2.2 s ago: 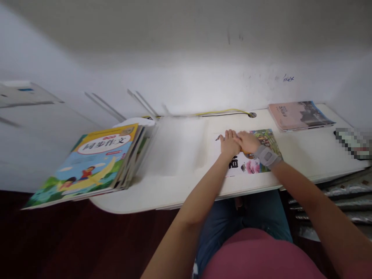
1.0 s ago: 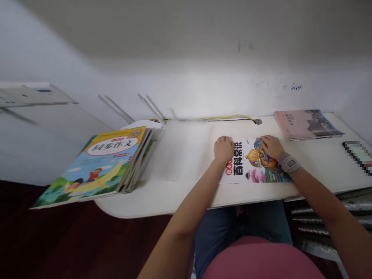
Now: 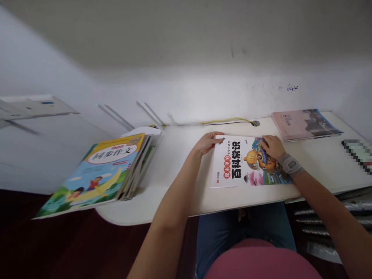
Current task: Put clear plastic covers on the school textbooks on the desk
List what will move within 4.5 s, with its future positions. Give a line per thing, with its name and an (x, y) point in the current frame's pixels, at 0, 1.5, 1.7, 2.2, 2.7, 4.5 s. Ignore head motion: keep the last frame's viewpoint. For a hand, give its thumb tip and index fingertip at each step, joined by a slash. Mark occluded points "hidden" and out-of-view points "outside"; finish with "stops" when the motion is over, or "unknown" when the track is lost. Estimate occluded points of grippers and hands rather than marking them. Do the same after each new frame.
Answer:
white illustrated encyclopedia book: (250, 161) (250, 164) (250, 164) (251, 163) (251, 167) (306, 121)
left hand: (224, 141)/(224, 135) (237, 141)/(236, 142) (235, 140)/(232, 141) (231, 136)/(226, 142) (223, 170)/(224, 163) (284, 125)/(285, 120)
right hand: (261, 142)/(262, 137) (243, 154)/(242, 144) (260, 150)/(263, 139) (267, 149)/(271, 139) (266, 149)/(268, 139) (296, 166)/(292, 158)

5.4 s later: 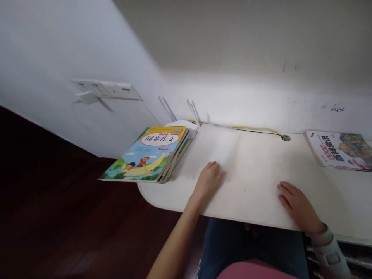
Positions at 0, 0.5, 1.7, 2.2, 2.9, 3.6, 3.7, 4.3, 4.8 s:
yellow and blue composition book: (148, 153) (148, 153) (148, 153) (147, 155) (230, 139) (260, 179) (259, 178) (237, 170) (236, 171)
clear plastic book cover: (210, 153) (263, 156) (263, 173) stops
left hand: (222, 173)/(222, 169) (253, 171)/(252, 177) (191, 160)/(190, 151) (172, 161)/(165, 155) (203, 149)/(204, 138) (239, 172)/(237, 161) (238, 172)/(236, 161) (215, 169)/(215, 159) (206, 177)/(213, 169)
right hand: (280, 198)/(275, 187) (256, 195)/(274, 173) (280, 205)/(278, 190) (262, 209)/(260, 194) (258, 209)/(254, 195) (280, 208)/(271, 194) (281, 208)/(270, 193) (276, 204)/(272, 190) (262, 209)/(256, 196)

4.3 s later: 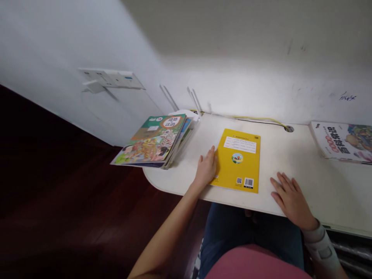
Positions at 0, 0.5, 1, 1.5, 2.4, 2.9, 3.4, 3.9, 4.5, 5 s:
yellow and blue composition book: (237, 160) (236, 160) (236, 160) (236, 160) (254, 161) (252, 159) (257, 160) (258, 161) (263, 163) (263, 163)
left hand: (215, 158)/(215, 148) (206, 165)/(214, 158) (209, 173)/(209, 166) (219, 172)/(213, 164) (280, 192)/(290, 184) (272, 185)/(277, 181) (284, 189)/(290, 183) (288, 191)/(293, 184) (289, 163)/(290, 160) (284, 139)/(281, 138)
right hand: (274, 194)/(271, 180) (260, 198)/(255, 185) (256, 198)/(251, 185) (256, 198)/(251, 185) (288, 198)/(288, 185) (288, 198)/(291, 181) (288, 198)/(296, 177) (287, 198)/(293, 180) (290, 196)/(290, 181) (289, 196)/(289, 181)

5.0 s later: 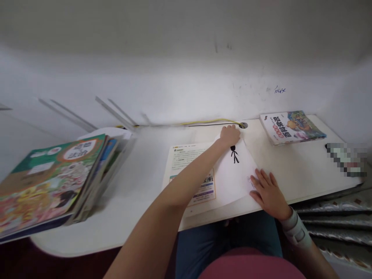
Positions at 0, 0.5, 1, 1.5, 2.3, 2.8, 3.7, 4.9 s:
yellow and blue composition book: (212, 173) (212, 173) (212, 173) (212, 173) (212, 173) (212, 173) (212, 173) (220, 175)
left hand: (239, 138)/(238, 137) (236, 139)/(239, 139) (239, 141)/(242, 133) (181, 182)/(171, 171) (174, 183)/(160, 171) (172, 184)/(172, 176) (204, 182)/(196, 171) (173, 188)/(175, 182)
right hand: (252, 192)/(251, 178) (252, 193)/(250, 178) (253, 194)/(253, 178) (234, 199)/(234, 176) (234, 202)/(237, 175) (239, 196)/(243, 173) (241, 193)/(248, 172) (225, 213)/(228, 184)

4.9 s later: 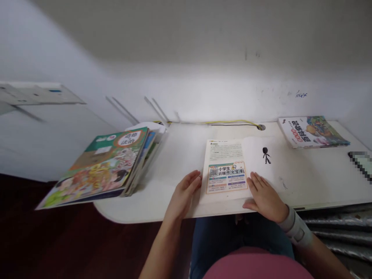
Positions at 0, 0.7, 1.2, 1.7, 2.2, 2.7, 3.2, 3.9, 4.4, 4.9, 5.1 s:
yellow and blue composition book: (244, 168) (264, 159) (265, 166) (264, 166) (262, 164) (244, 167) (248, 168) (248, 171) stops
clear plastic book cover: (242, 170) (258, 157) (218, 170) stops
left hand: (200, 177)/(200, 172) (250, 170)/(253, 156) (257, 183)/(250, 167) (257, 185)/(249, 169) (253, 183)/(251, 166) (218, 177)/(219, 163) (215, 170)/(214, 159) (226, 186)/(217, 169) stops
right hand: (242, 206)/(247, 179) (249, 187)/(247, 175) (301, 178)/(301, 168) (284, 175)/(285, 167) (273, 178)/(267, 162) (213, 175)/(214, 166) (220, 167)/(216, 160) (228, 144)/(231, 130) (233, 147)/(234, 141) (229, 150)/(231, 143) (228, 149)/(231, 143)

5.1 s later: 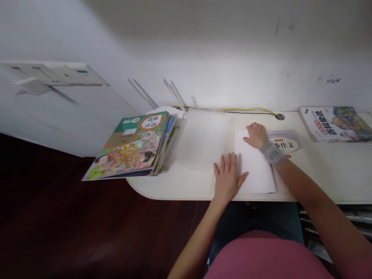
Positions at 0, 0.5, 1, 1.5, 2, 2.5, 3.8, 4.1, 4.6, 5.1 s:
yellow and blue composition book: (270, 161) (267, 161) (268, 162) (264, 163) (264, 163) (264, 163) (264, 163) (264, 163) (264, 163) (284, 158)
clear plastic book cover: (234, 159) (234, 159) (234, 159) (234, 159) (234, 159) (234, 159) (234, 164) (234, 164) (234, 162) (281, 156)
left hand: (245, 173)/(235, 155) (254, 180)/(252, 163) (278, 187)/(275, 171) (271, 187)/(271, 173) (270, 186)/(270, 171) (268, 184)/(268, 170) (209, 179)/(210, 171) (214, 182)/(214, 176) (210, 172)/(209, 178) (280, 158)/(275, 141)
right hand: (245, 137)/(248, 131) (254, 130)/(253, 121) (252, 143)/(252, 132) (252, 146)/(249, 133) (251, 145)/(251, 131) (248, 147)/(251, 133) (248, 194)/(252, 171) (247, 196)/(250, 172) (244, 205)/(248, 173) unknown

